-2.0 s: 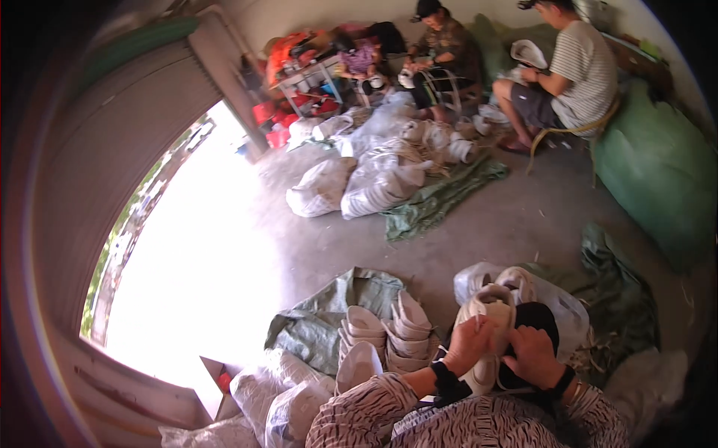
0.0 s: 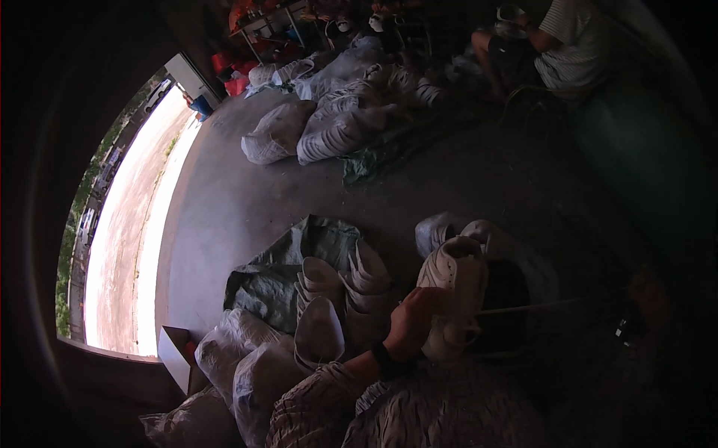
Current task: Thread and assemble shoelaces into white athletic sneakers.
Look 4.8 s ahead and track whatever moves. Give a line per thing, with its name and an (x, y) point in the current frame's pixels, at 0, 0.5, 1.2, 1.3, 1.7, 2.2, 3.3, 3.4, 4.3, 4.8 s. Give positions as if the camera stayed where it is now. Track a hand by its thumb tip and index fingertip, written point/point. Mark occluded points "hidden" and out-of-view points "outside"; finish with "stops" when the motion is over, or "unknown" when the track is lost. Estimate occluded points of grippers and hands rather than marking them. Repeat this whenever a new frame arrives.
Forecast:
white athletic sneaker: (453, 293) (448, 300) (444, 300) (444, 295) (447, 294) (446, 297) (454, 313) (454, 313) (443, 301) (456, 297)
flat white shoelace: (505, 310) (461, 323) (452, 326) (447, 320) (444, 322) (449, 317) (474, 305) (474, 306) (582, 257) (603, 257)
left hand: (430, 306)/(438, 292) (433, 323)/(428, 326) (438, 323)/(427, 324) (438, 325)/(428, 325) (440, 322)/(437, 303) (439, 320)/(437, 311) (471, 262)/(475, 257) (474, 262)/(478, 257) (444, 323)/(453, 283) (497, 299)/(502, 304)
right hand: (637, 266)/(629, 263) (461, 294)/(454, 297) (454, 312)/(443, 315) (448, 315)/(438, 317) (446, 319)/(442, 313) (447, 310)/(446, 303) (489, 234)/(470, 239) (485, 234)/(462, 238) unknown

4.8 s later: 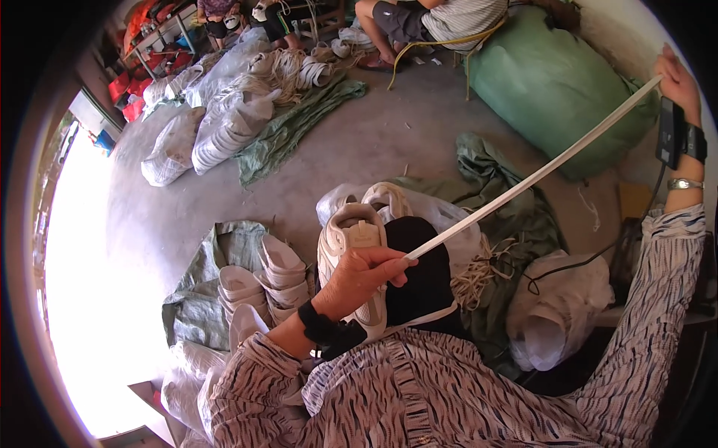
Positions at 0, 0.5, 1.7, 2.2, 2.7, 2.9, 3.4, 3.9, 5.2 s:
flat white shoelace: (516, 188) (382, 273) (391, 285) (368, 250) (380, 201) (375, 223) (358, 235) (365, 241) (359, 289)
left hand: (404, 260)/(413, 263) (350, 281)/(350, 270) (365, 307)/(369, 298) (370, 312)/(373, 301) (362, 317)/(346, 287) (362, 324)/(354, 303) (365, 299)/(369, 294) (369, 332)/(380, 319) (158, 282)/(163, 284)
right hand: (647, 43)/(637, 34) (395, 290)/(394, 300) (405, 302)/(409, 310) (370, 205)/(386, 226) (376, 131)/(387, 158) (350, 169)/(367, 195) (348, 195)/(376, 202) (342, 206)/(370, 216) (528, 236)/(530, 251)

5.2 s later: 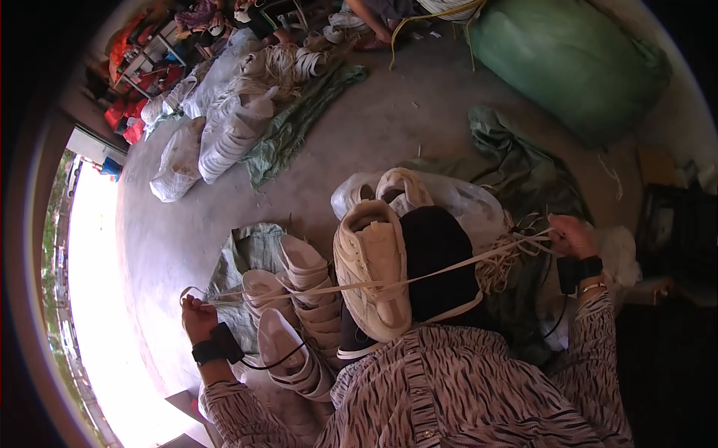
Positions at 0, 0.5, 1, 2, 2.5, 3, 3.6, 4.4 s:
flat white shoelace: (381, 286) (381, 289) (386, 293) (417, 276) (435, 288) (423, 294) (401, 292) (399, 294)
left hand: (182, 297)/(187, 298) (199, 311)/(210, 314) (359, 309)/(361, 315) (364, 288)/(358, 297) (357, 284)/(366, 274) (361, 280)/(356, 281) (387, 272)/(385, 269) (391, 280)/(390, 274)
right hand: (554, 214)/(557, 230) (522, 244)/(519, 247) (429, 254)/(420, 242) (544, 238)/(530, 249) (625, 263)/(621, 259) (527, 238)/(523, 220) (410, 279)/(413, 278) (406, 287)/(402, 281)

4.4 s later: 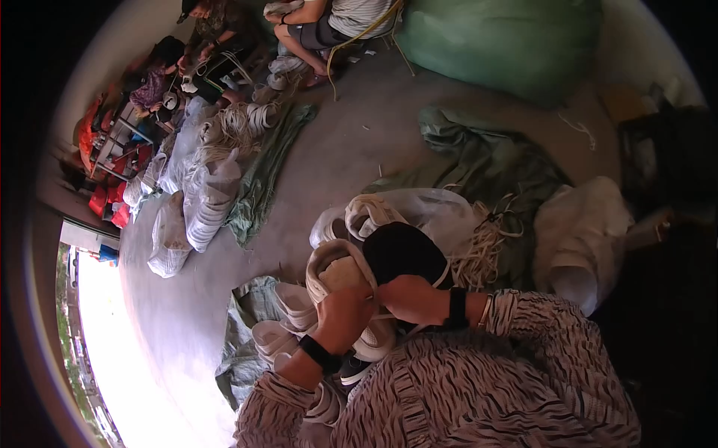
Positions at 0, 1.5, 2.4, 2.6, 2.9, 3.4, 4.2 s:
flat white shoelace: (384, 314) (354, 317) (362, 309) (368, 304) (369, 297) (375, 293) (357, 304)
left hand: (370, 303)/(370, 297) (320, 296)/(321, 295) (350, 344)/(344, 334) (365, 331)/(352, 324) (352, 321)/(343, 318) (342, 316)/(331, 307) (305, 308)/(306, 304)
right hand: (388, 306)/(384, 301) (351, 325)/(353, 325) (395, 281)/(398, 286) (384, 270)/(389, 277) (393, 239)/(393, 250) (441, 202)/(438, 209) (390, 292)/(394, 287)

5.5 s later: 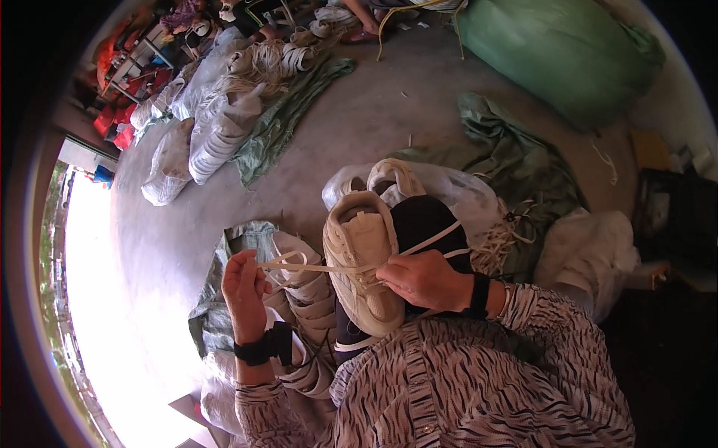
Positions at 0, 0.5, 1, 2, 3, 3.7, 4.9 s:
white athletic sneaker: (363, 263) (363, 263) (363, 263) (363, 263) (363, 264) (367, 264) (373, 238)
flat white shoelace: (353, 270) (355, 270) (356, 275) (373, 282) (374, 279) (391, 277) (417, 236)
left hand: (247, 260)/(252, 255) (243, 266)/(247, 260) (213, 269)/(215, 262) (337, 283)/(337, 266) (348, 281)/(346, 285) (359, 273)/(360, 259) (401, 221)/(417, 228)
right hand: (390, 283)/(388, 276) (386, 279)/(391, 271) (426, 271)/(428, 271) (404, 263)/(407, 260) (401, 264)/(399, 258) (388, 263)/(387, 262) (424, 231)/(403, 240)

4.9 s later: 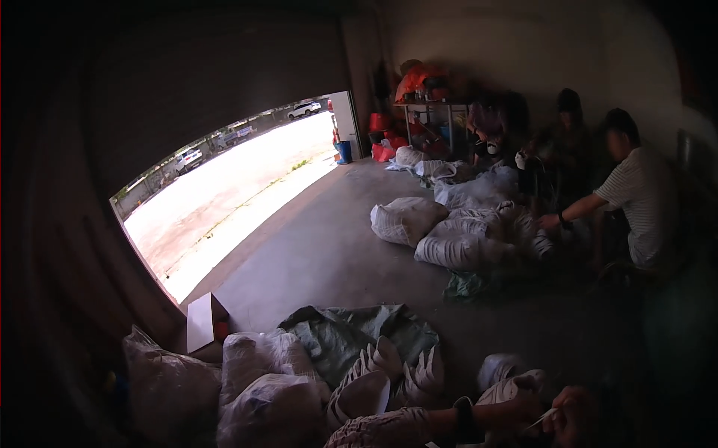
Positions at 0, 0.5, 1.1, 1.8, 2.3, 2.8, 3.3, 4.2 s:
flat white shoelace: (543, 419) (497, 411) (512, 425) (505, 420) (495, 418) (501, 403) (493, 417) (496, 415)
left hand: (528, 410)/(531, 421) (364, 302)/(377, 305) (492, 424)/(495, 417) (477, 412)/(471, 407) (474, 406)/(470, 405) (459, 340)/(461, 338) (437, 383)/(441, 384) (470, 386)/(467, 394)
right hand: (576, 405)/(561, 405) (641, 447)/(648, 437) (553, 421)/(547, 422) (578, 423)/(571, 425) (512, 434)/(513, 429) (536, 412)/(533, 412) outside (521, 424)/(523, 425)

